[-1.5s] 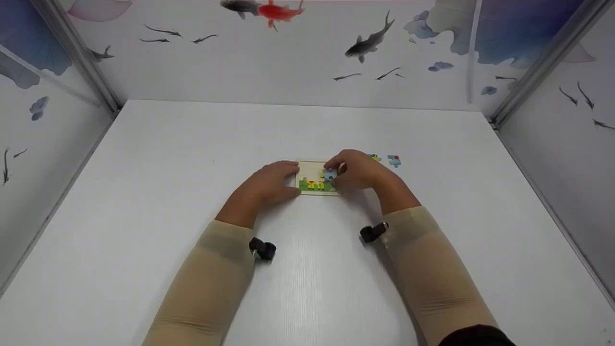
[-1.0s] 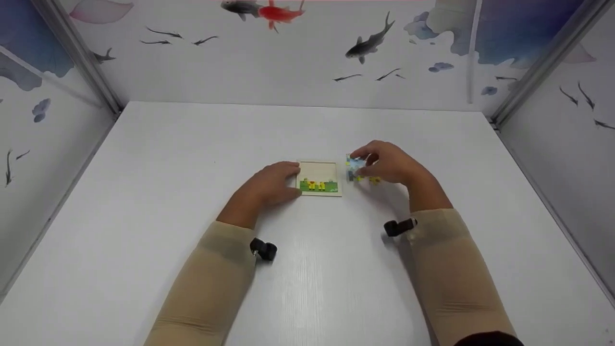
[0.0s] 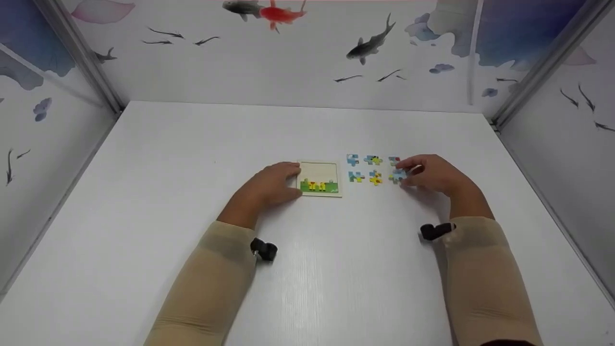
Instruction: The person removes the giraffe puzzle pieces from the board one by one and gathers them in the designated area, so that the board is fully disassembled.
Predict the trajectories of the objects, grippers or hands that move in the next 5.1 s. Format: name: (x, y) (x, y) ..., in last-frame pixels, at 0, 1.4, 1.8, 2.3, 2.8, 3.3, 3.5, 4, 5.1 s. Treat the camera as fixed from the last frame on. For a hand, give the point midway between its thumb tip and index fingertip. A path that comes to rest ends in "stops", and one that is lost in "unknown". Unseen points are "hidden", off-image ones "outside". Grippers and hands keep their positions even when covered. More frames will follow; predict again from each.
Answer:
green corner puzzle piece with yellow tab: (306, 185) (306, 185) (306, 185) (306, 185) (306, 186) (306, 185) (306, 185) (311, 187) (359, 192)
right hand: (402, 177) (336, 173) (314, 173) (317, 184) (315, 187) (315, 187) (316, 187) (320, 187) (367, 191)

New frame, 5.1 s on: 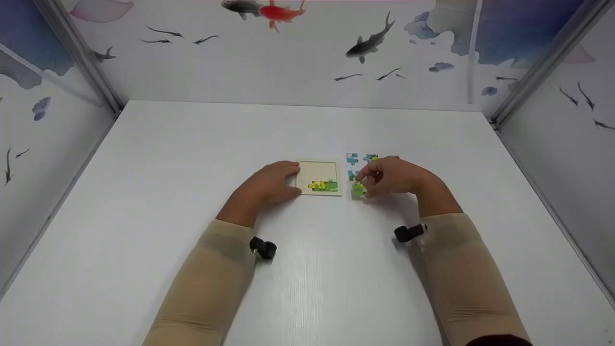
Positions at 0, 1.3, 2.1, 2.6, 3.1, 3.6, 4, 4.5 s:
yellow and green giraffe legs puzzle piece: (317, 185) (317, 185) (317, 185) (317, 186) (317, 185) (317, 185) (317, 184) (339, 178)
right hand: (366, 190) (345, 182) (329, 186) (329, 189) (330, 189) (330, 187) (328, 185) (351, 179)

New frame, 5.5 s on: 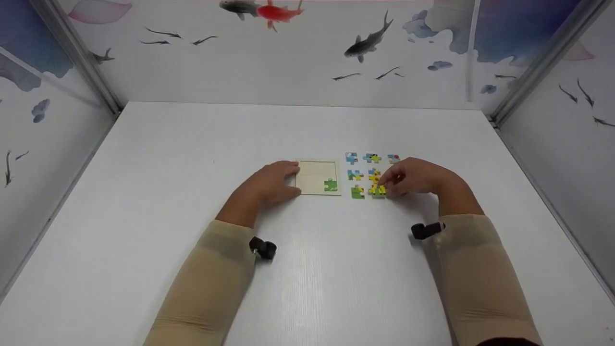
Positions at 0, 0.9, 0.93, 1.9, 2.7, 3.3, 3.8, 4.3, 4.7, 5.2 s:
green corner puzzle piece: (331, 185) (331, 185) (331, 185) (330, 185) (330, 183) (354, 177) (388, 182) (402, 191) stops
right hand: (389, 191) (361, 183) (359, 183) (337, 187) (336, 186) (357, 178) (392, 184) (408, 190) stops

